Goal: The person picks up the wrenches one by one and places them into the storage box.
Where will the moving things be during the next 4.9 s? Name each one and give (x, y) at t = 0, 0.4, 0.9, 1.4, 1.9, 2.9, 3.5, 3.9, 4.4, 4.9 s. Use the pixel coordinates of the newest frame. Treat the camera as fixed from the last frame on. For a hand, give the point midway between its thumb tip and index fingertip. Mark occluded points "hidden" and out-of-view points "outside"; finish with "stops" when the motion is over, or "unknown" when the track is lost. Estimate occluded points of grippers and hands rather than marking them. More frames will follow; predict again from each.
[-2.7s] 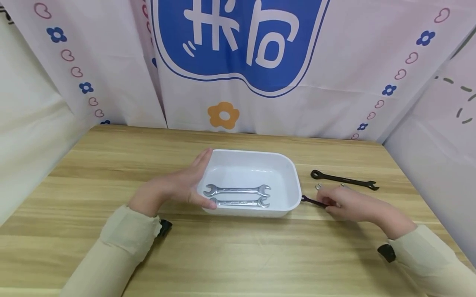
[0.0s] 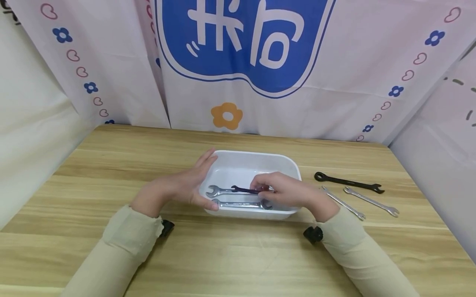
right hand: (249, 195) (249, 198) (250, 199) (252, 201) (253, 200) (268, 198) (306, 188) (331, 182) (334, 189) (332, 197)

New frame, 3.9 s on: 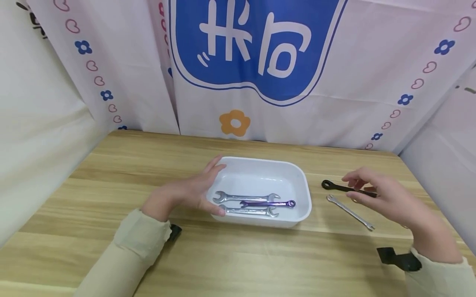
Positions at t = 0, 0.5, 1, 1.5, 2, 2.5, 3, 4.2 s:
right hand: (338, 189) (342, 196) (340, 205) (335, 210) (335, 214) (335, 213) (339, 217) (335, 213)

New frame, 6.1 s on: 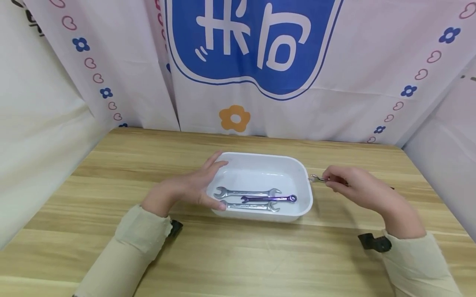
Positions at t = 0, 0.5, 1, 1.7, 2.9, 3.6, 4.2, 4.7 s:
small thin silver wrench: (335, 183) (304, 184) (276, 195) (271, 204) (270, 201) stops
right hand: (318, 185) (289, 184) (260, 195) (259, 203) (257, 201) (258, 199) (268, 199) (284, 195)

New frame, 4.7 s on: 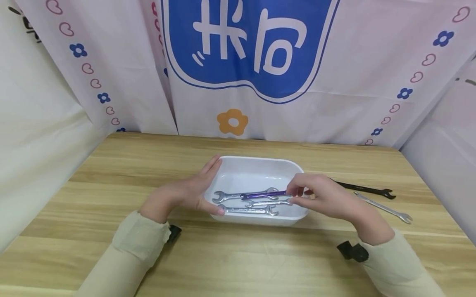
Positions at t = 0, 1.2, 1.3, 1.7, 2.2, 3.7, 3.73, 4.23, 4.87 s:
right hand: (282, 198) (335, 184) (339, 184) (354, 181) (364, 182) (364, 207) (364, 207) (368, 216) (364, 212)

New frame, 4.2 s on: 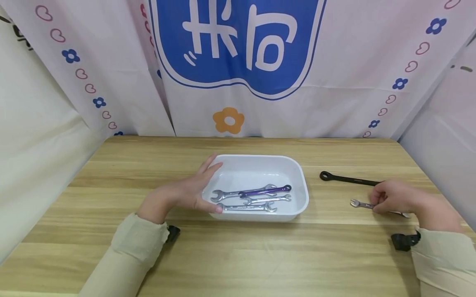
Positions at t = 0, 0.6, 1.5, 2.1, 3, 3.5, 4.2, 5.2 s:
medium silver open-end wrench: (380, 208) (379, 207) (379, 210) (377, 204) (368, 191) (358, 187) (334, 178) (286, 169)
right hand: (367, 209) (363, 205) (365, 207) (354, 198) (348, 187) (338, 185) (313, 177) (269, 168)

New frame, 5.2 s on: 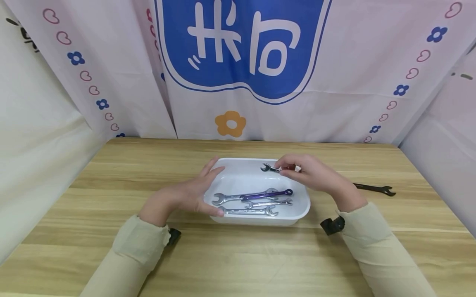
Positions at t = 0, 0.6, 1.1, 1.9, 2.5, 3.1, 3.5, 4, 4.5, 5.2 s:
medium silver open-end wrench: (289, 173) (271, 172) (267, 180) (265, 185) (266, 187) stops
right hand: (271, 172) (253, 173) (251, 180) (250, 187) (251, 188) (255, 190) (258, 191) (266, 189) (287, 177) (319, 171)

